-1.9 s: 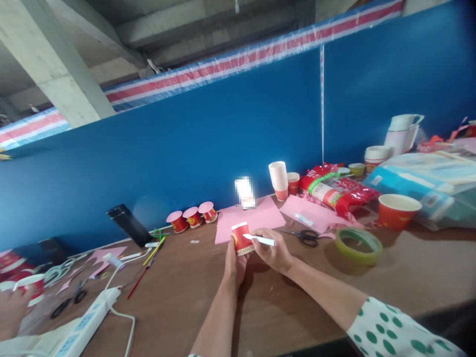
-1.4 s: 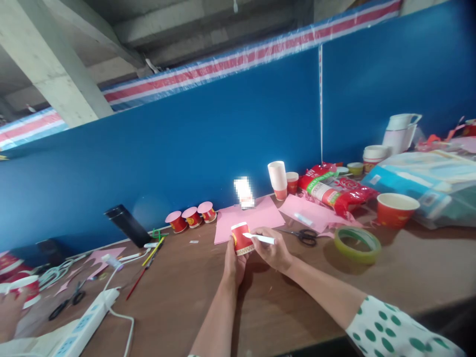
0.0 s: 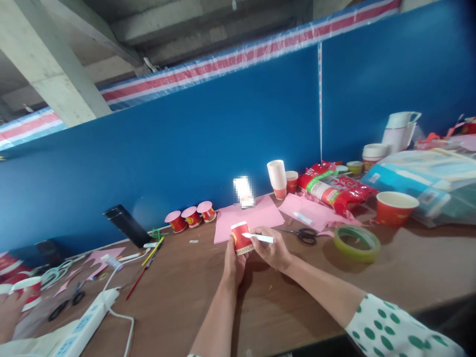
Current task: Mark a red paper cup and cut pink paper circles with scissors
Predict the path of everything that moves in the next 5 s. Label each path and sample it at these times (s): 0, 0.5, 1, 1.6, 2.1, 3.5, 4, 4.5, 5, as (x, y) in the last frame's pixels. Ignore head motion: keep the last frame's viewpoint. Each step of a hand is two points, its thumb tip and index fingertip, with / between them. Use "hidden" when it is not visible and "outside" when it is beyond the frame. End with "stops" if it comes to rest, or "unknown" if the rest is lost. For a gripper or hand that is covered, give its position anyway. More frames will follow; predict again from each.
right hand: (254, 238)/(251, 236) (254, 238)/(251, 238) (254, 237)/(252, 238) (256, 234)/(255, 236) (257, 232)/(257, 235) (258, 232)/(258, 236) (259, 229)/(258, 232) (256, 235)/(254, 235) (255, 237)/(251, 235)

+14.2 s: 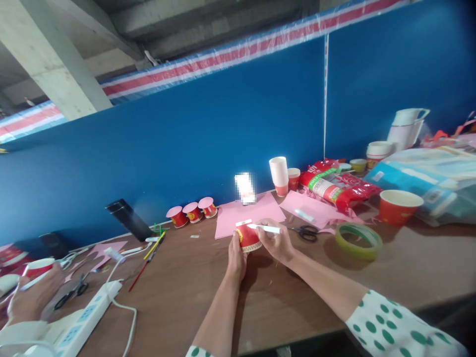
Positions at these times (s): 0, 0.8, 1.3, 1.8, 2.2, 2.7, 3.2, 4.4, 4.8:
white marker pen: (264, 228) (263, 232) (262, 231) (262, 231) (262, 231) (264, 226) (261, 228) (257, 236) (257, 235)
right hand: (259, 229)/(257, 229) (257, 231)/(255, 232) (258, 231)/(254, 230) (257, 231)/(254, 230) (258, 230)/(255, 231) (260, 226)/(255, 221) (259, 231)/(253, 222) (261, 242)/(250, 230) (262, 243)/(249, 232)

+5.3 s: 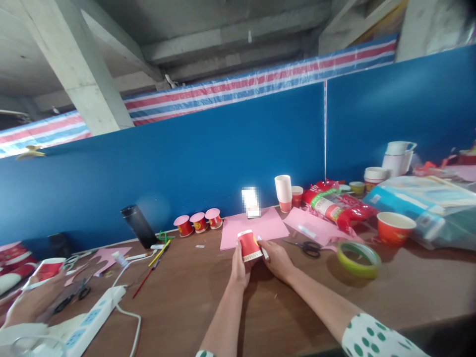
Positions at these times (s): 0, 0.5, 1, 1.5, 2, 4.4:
white marker pen: (263, 248) (265, 248) (264, 249) (265, 250) (264, 249) (280, 235)
right hand: (268, 255)/(256, 244) (262, 249)/(256, 243) (264, 250)/(256, 245) (264, 251)/(256, 245) (263, 251)/(255, 245) (270, 228)/(267, 228)

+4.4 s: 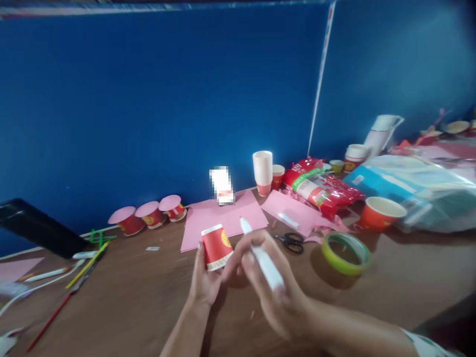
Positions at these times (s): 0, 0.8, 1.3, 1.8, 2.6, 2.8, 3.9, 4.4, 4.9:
red paper cup: (216, 247) (218, 245) (219, 246) (220, 255) (208, 250) (207, 250) (209, 252) (214, 249) (213, 250)
white marker pen: (262, 257) (252, 226) (252, 244) (260, 240) (244, 243) (241, 244) (244, 244) (258, 233) (252, 240)
left hand: (203, 243)/(217, 236) (205, 242)/(213, 236) (205, 242)/(216, 237) (208, 252)/(219, 249) (195, 248)/(209, 242) (193, 248)/(206, 241) (195, 250)/(210, 243) (199, 247)/(211, 240) (201, 246)/(212, 240)
right hand: (246, 246)/(241, 243) (254, 223)/(244, 223) (244, 243)/(241, 238) (253, 239)/(249, 235) (243, 242)/(238, 231) (240, 246)/(235, 233) (240, 246)/(233, 233) (251, 230)/(244, 226) (248, 239)/(243, 235)

